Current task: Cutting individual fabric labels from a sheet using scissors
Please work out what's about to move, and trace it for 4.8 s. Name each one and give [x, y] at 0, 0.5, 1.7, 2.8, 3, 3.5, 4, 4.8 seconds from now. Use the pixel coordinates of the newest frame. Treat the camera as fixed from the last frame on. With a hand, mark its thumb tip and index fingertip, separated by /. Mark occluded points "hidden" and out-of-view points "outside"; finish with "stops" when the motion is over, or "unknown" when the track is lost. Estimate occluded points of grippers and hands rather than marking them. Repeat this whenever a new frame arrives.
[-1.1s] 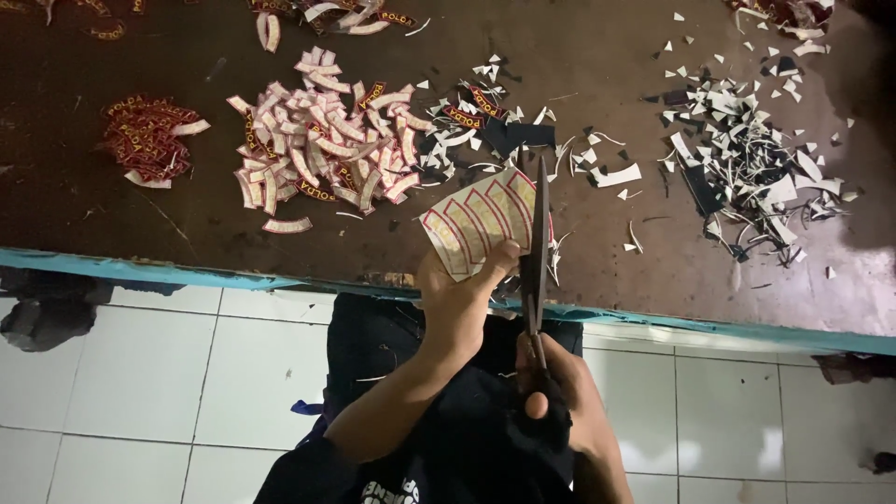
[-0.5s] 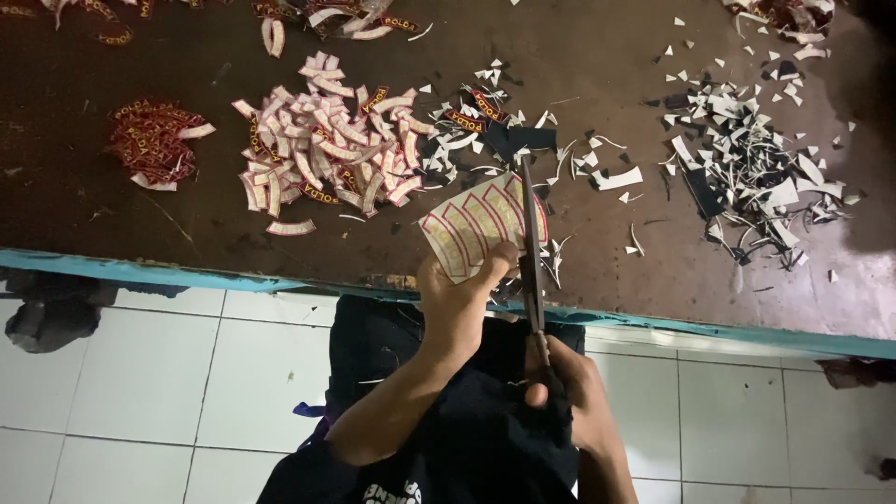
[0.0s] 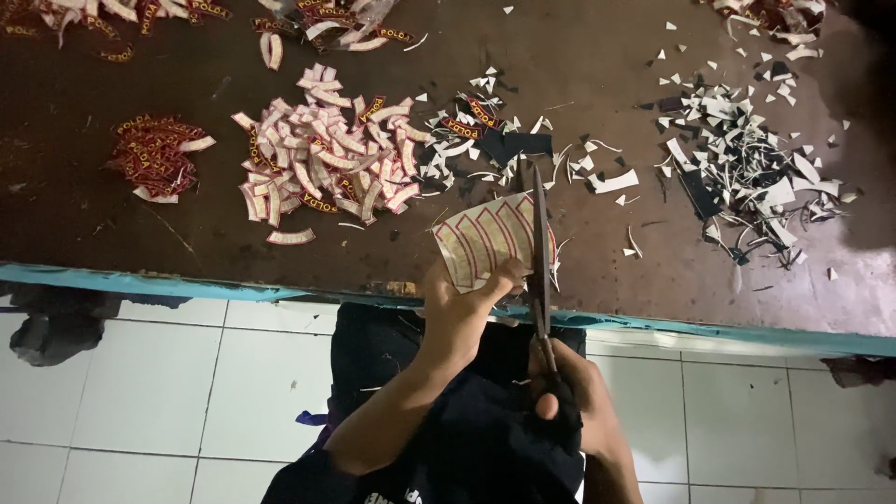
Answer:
large dark scissors: [542, 314] [547, 307] [543, 307] [550, 302] [552, 295] [535, 327] stops
white fabric sheet of red-outlined labels: [489, 241] [491, 238] [490, 242] [498, 244] [495, 238] [487, 217] [492, 232] [491, 227]
left hand: [518, 270]/[512, 259] [507, 255]/[500, 252] [512, 262]/[504, 265] [517, 264]/[513, 259] [514, 256]/[518, 242] [505, 244]/[504, 234] [515, 261]/[513, 250] [515, 261]/[513, 248]
right hand: [548, 403]/[546, 386] [549, 393]/[557, 391] [552, 397]/[552, 385] [547, 376]/[556, 377] [539, 360]/[553, 370] [540, 415]/[529, 403] [537, 415]/[528, 402] [548, 409]/[535, 400]

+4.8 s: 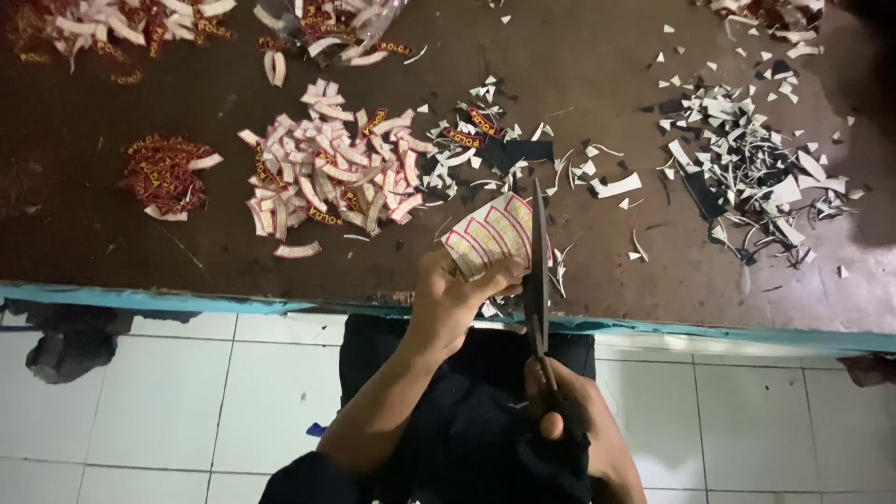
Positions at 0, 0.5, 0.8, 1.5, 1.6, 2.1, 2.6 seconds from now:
large dark scissors: [539, 328] [546, 330] [551, 327] [552, 327] [551, 328] [554, 331] [557, 333]
white fabric sheet of red-outlined labels: [493, 235] [502, 238] [508, 242] [506, 243] [505, 246] [510, 266] [516, 278]
left hand: [518, 269]/[516, 255] [525, 269]/[515, 263] [531, 278]/[527, 267] [528, 278]/[520, 271] [518, 269]/[522, 257] [525, 273]/[507, 298] [531, 272]/[501, 303]
right hand: [555, 417]/[542, 407] [564, 421]/[549, 403] [565, 422]/[557, 408] [549, 411]/[556, 405] [549, 411]/[559, 410] [559, 424]/[560, 413] [570, 432]/[562, 412]

